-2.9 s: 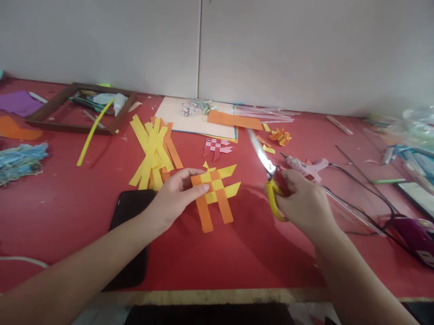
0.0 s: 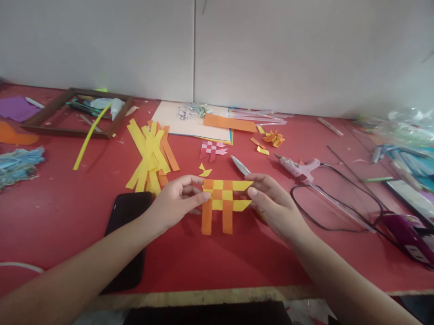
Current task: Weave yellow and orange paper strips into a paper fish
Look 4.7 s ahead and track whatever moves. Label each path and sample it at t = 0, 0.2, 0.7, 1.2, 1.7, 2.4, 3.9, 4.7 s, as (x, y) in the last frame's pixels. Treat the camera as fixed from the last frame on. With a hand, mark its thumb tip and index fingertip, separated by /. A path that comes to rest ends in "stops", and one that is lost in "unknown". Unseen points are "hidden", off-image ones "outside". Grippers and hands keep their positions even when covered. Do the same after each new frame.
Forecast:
woven yellow and orange paper fish: (219, 196) (223, 202) (222, 206) (222, 200) (185, 163) (176, 159) (205, 173) (207, 217)
left hand: (211, 193)/(204, 185) (215, 200)/(209, 187) (215, 195)/(212, 203) (216, 201)/(210, 187) (179, 165)/(175, 166) (171, 166)/(169, 163) (199, 179)/(196, 174) (209, 188)/(208, 191)
right hand: (248, 187)/(247, 180) (237, 198)/(240, 185) (232, 208)/(239, 191) (232, 203)/(245, 181) (234, 187)/(233, 188) (210, 187)/(199, 185) (225, 191)/(225, 189) (233, 195)/(235, 189)

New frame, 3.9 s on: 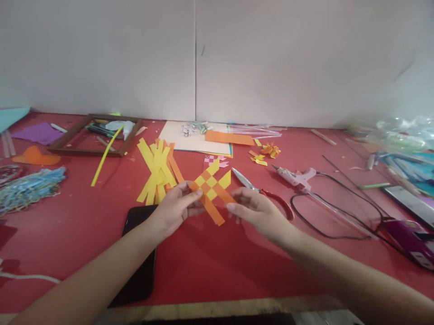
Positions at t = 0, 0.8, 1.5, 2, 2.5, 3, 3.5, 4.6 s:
woven yellow and orange paper fish: (210, 186) (213, 228) (215, 252) (212, 238) (215, 226) (217, 220) (218, 226) (219, 229)
scissors with yellow and red handles: (255, 190) (255, 190) (255, 190) (255, 192) (269, 202) (258, 228) (245, 230) (239, 225)
left hand: (204, 191)/(201, 187) (213, 199)/(213, 202) (225, 237)/(221, 224) (218, 213)/(213, 215) (216, 204)/(208, 209) (214, 200)/(208, 203) (217, 206)/(213, 206) (220, 210)/(213, 205)
right hand: (228, 202)/(228, 200) (236, 205)/(237, 200) (229, 220)/(225, 215) (272, 208)/(273, 209) (270, 212)/(284, 218) (258, 250)/(272, 248) (243, 249)/(261, 250) (241, 239)/(255, 242)

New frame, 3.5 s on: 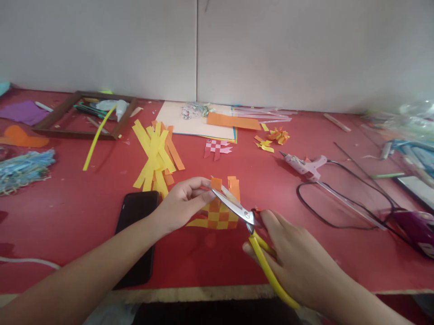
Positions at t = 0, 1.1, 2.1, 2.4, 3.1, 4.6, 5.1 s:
woven yellow and orange paper fish: (220, 214) (221, 217) (221, 216) (221, 217) (225, 214) (212, 209) (214, 210)
scissors with yellow and red handles: (250, 219) (243, 214) (244, 215) (244, 214) (265, 180) (265, 211) (243, 212)
right hand: (245, 238)/(264, 238) (243, 227)/(258, 231) (242, 227)/(261, 232) (240, 226)/(261, 233) (242, 198)/(255, 196) (255, 232)/(270, 221) (236, 233)/(254, 225)

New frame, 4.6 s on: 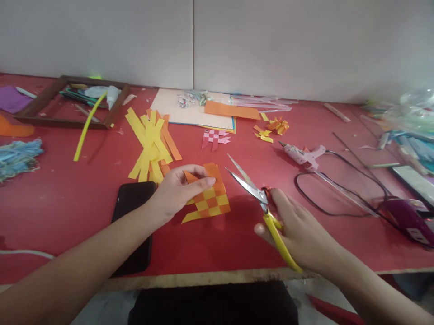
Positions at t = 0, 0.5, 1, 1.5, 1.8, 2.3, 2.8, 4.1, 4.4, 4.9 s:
woven yellow and orange paper fish: (210, 198) (211, 199) (212, 198) (212, 199) (211, 200) (210, 210) (219, 219) (200, 168) (201, 174) (198, 180)
scissors with yellow and red handles: (263, 200) (241, 201) (242, 202) (245, 203) (245, 203) (268, 186) (272, 175) (267, 172) stops
left hand: (215, 179)/(207, 182) (217, 183)/(214, 184) (216, 181)/(214, 183) (218, 182)/(215, 186) (218, 183)/(214, 186) (218, 183)/(215, 191) (219, 209)/(219, 183) (194, 161)/(189, 144) (194, 165)/(200, 154) (190, 170)/(204, 160)
right hand: (253, 220)/(268, 209) (233, 222)/(251, 213) (234, 221)/(256, 217) (235, 219)/(261, 218) (236, 217)/(265, 220) (257, 200)/(277, 199) (277, 188)/(288, 190) (227, 185)/(210, 187) (222, 187)/(214, 198) (221, 189)/(220, 199)

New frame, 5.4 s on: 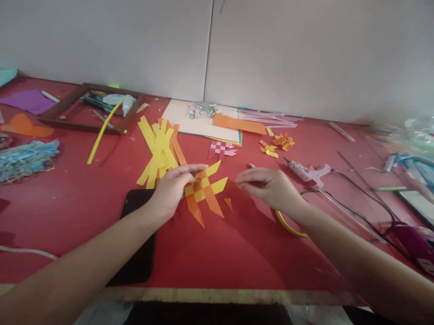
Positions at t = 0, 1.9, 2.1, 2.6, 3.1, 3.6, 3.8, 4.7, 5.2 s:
woven yellow and orange paper fish: (199, 188) (212, 174) (215, 175) (224, 211) (222, 207) (224, 202) (224, 202) (224, 212) (225, 213)
scissors with yellow and red handles: (279, 204) (279, 204) (279, 204) (279, 204) (276, 190) (265, 201) (254, 207) (244, 209) (244, 209)
left hand: (196, 178)/(206, 168) (207, 176)/(200, 167) (210, 179)/(200, 169) (223, 204)/(217, 192) (217, 190)/(212, 188) (217, 186)/(209, 189) (219, 188)/(211, 191) (223, 198)/(219, 195) (223, 199)/(220, 196)
right hand: (241, 183)/(235, 184) (263, 133)/(249, 145) (250, 158)/(239, 169) (240, 203)/(245, 210) (289, 209)/(294, 209) (259, 213)/(276, 216) (247, 222)/(263, 219) (243, 222)/(256, 219) (243, 224)/(256, 220)

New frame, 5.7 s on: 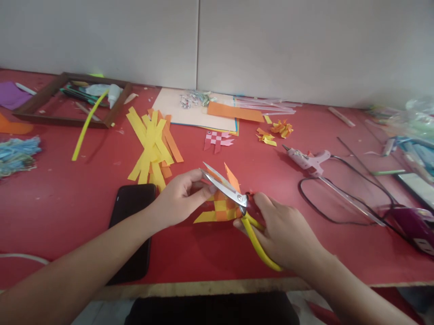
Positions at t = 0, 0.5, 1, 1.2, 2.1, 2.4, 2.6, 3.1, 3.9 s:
woven yellow and orange paper fish: (222, 206) (226, 207) (221, 212) (221, 204) (217, 213) stops
scissors with yellow and red handles: (243, 202) (252, 198) (282, 183) (277, 176) (252, 208) (252, 210) stops
left hand: (219, 188)/(220, 187) (218, 187)/(213, 187) (216, 199)/(210, 186) (216, 197)/(211, 181) (223, 199)/(217, 197) (223, 199)/(216, 199) (224, 199)/(215, 197) (222, 197)/(217, 198) (221, 201)/(218, 202)
right hand: (238, 216)/(258, 217) (245, 211)/(268, 216) (281, 190)/(299, 200) (273, 188)/(290, 192) (246, 232)/(269, 225) (250, 239)/(261, 222) (248, 240)/(259, 219) (244, 236)/(257, 218) (245, 236)/(263, 225)

